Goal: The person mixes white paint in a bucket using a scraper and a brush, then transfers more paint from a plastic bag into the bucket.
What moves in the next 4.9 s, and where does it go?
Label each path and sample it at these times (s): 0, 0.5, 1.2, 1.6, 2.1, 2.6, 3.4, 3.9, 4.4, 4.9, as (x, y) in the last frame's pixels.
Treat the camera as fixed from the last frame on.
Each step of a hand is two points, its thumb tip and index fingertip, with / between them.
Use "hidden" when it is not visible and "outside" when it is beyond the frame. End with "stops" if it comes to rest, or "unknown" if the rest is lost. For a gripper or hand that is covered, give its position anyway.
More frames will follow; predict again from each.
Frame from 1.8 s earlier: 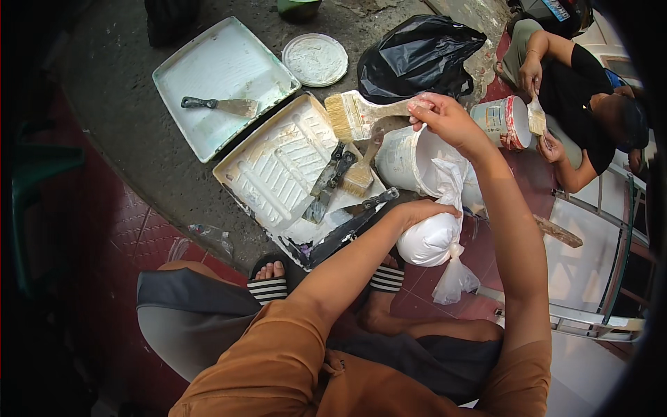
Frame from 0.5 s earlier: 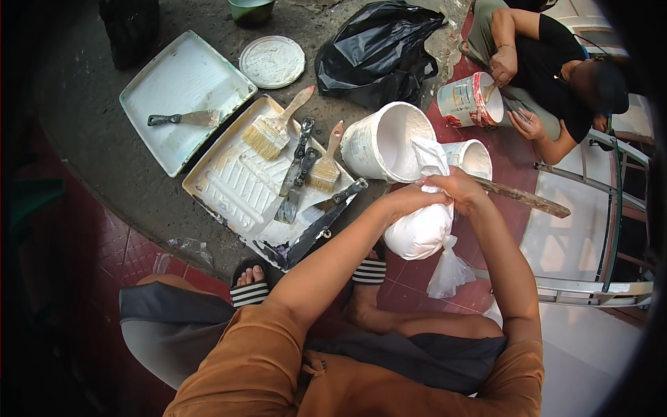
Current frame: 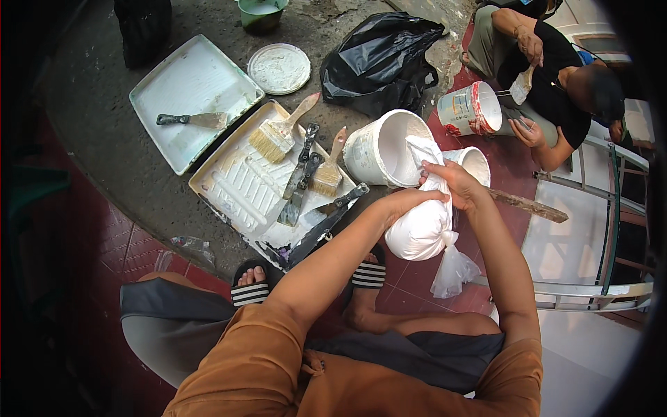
right hand: (425, 165)/(421, 168) (423, 164)/(421, 168) (430, 149)/(423, 162) (430, 152)/(424, 164) (433, 155)/(427, 161) (416, 169)/(416, 160) (419, 168)/(429, 167) (419, 163)/(418, 158) (422, 152)/(429, 150) (425, 148)/(425, 149)

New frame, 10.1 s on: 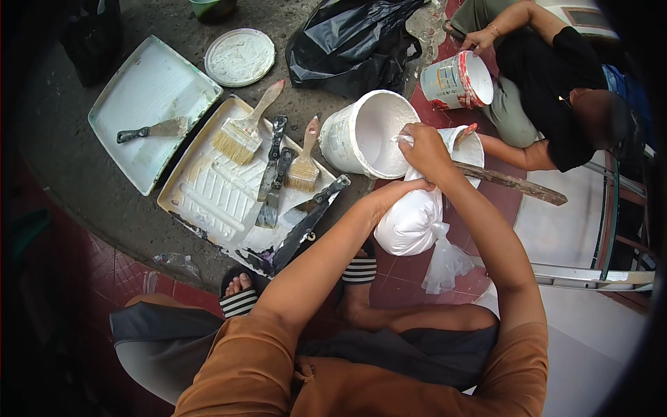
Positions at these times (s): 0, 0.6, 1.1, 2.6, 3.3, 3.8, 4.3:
plastic bag of white paint: (410, 217) (408, 216) (408, 214) (450, 196) (460, 192) (463, 180) (465, 171)
left hand: (432, 185)/(434, 193) (428, 184)/(431, 194) (427, 179)/(433, 189) (493, 160)/(471, 171) (494, 174)/(483, 171) (483, 160)/(483, 156) (485, 154)/(485, 153)
right hand: (402, 142)/(403, 133) (397, 152)/(393, 143) (402, 156)/(396, 157) (465, 176)/(453, 175) (470, 178)/(466, 173) (483, 148)/(485, 146) (471, 130)/(467, 132)

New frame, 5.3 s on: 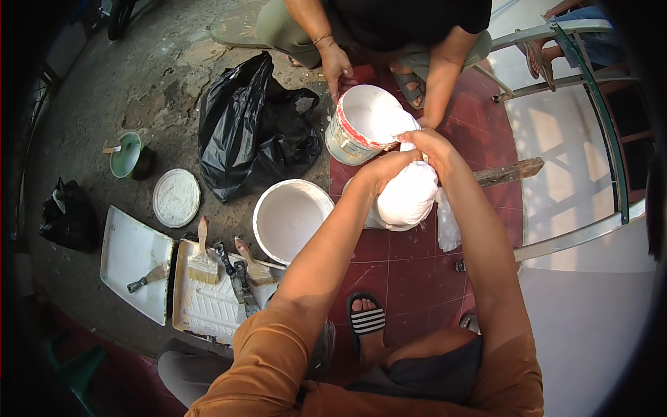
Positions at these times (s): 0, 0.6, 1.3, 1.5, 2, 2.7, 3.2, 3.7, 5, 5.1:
left hand: (423, 154)/(430, 165) (417, 155)/(423, 164) (411, 153)/(421, 163) (407, 153)/(417, 162) (408, 155)/(420, 163) (405, 156)/(415, 164) (408, 157)/(419, 165) stops
right hand: (398, 137)/(395, 140) (394, 132)/(391, 136) (392, 129)/(390, 133) (389, 130)/(387, 134) (382, 121)/(391, 126) (383, 125)/(383, 129) (386, 118)/(387, 118) (389, 116)/(390, 115) (385, 113)/(388, 116) (384, 113)/(387, 117)

